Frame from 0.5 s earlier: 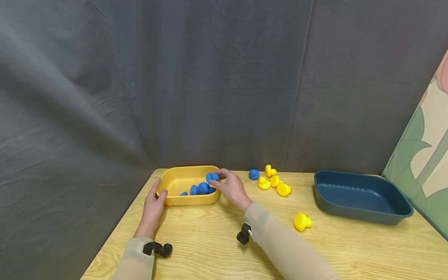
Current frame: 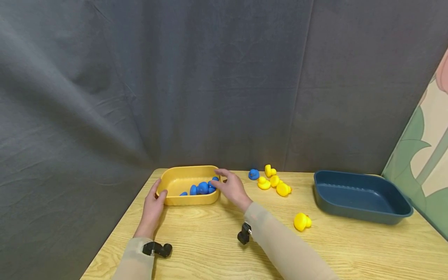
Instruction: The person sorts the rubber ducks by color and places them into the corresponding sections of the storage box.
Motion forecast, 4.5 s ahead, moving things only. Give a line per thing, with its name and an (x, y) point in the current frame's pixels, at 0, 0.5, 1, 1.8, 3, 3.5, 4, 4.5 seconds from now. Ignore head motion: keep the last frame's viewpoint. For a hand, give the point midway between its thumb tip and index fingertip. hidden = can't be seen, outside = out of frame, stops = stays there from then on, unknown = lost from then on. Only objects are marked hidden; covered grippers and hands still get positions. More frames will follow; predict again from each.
right hand: (218, 176) (227, 172) (241, 166) (254, 165) (256, 173) (257, 175) (257, 176) (254, 173)

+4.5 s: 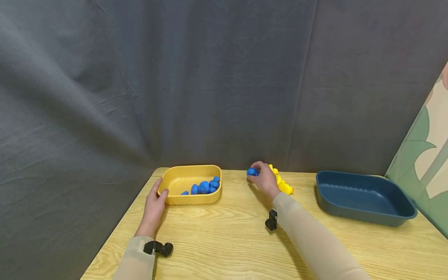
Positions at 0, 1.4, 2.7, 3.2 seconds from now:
blue rubber duck: (252, 173) (214, 173) (213, 178) (213, 178)
right hand: (255, 173) (218, 174) (223, 173) (230, 172)

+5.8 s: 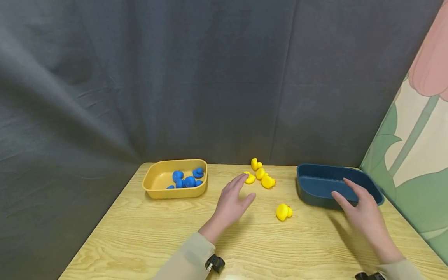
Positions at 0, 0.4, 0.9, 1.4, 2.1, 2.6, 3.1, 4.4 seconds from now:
dark blue plastic tray: (339, 187) (339, 187) (339, 187) (335, 187) (330, 189) (328, 189) stops
yellow rubber duck: (283, 212) (283, 212) (283, 212) (284, 211) (284, 212) (284, 202) (287, 189) (298, 194)

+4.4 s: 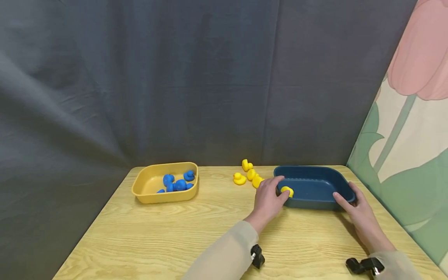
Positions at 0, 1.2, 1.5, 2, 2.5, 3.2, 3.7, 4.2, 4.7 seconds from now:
yellow rubber duck: (239, 180) (239, 180) (239, 180) (240, 179) (240, 181) (241, 183) (241, 182) (243, 179) (253, 176)
left hand: (292, 184) (251, 174) (248, 174) (246, 177) (246, 180) (245, 182) (246, 182) (247, 180) (258, 177)

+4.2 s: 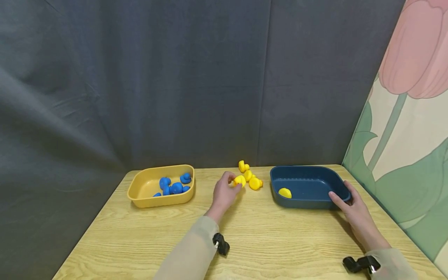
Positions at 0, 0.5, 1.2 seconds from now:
yellow rubber duck: (239, 180) (250, 177) (272, 179)
left hand: (244, 181) (254, 178) (275, 178)

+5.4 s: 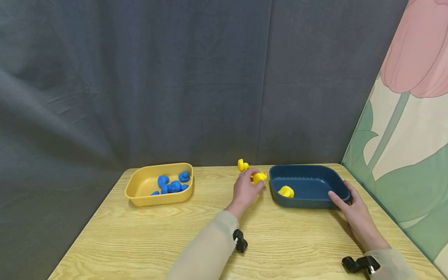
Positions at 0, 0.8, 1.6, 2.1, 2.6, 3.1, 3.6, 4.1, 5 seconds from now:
yellow rubber duck: (260, 177) (274, 174) (284, 178) stops
left hand: (266, 177) (280, 172) (265, 171) (257, 171) (257, 172) (257, 173) (258, 175) stops

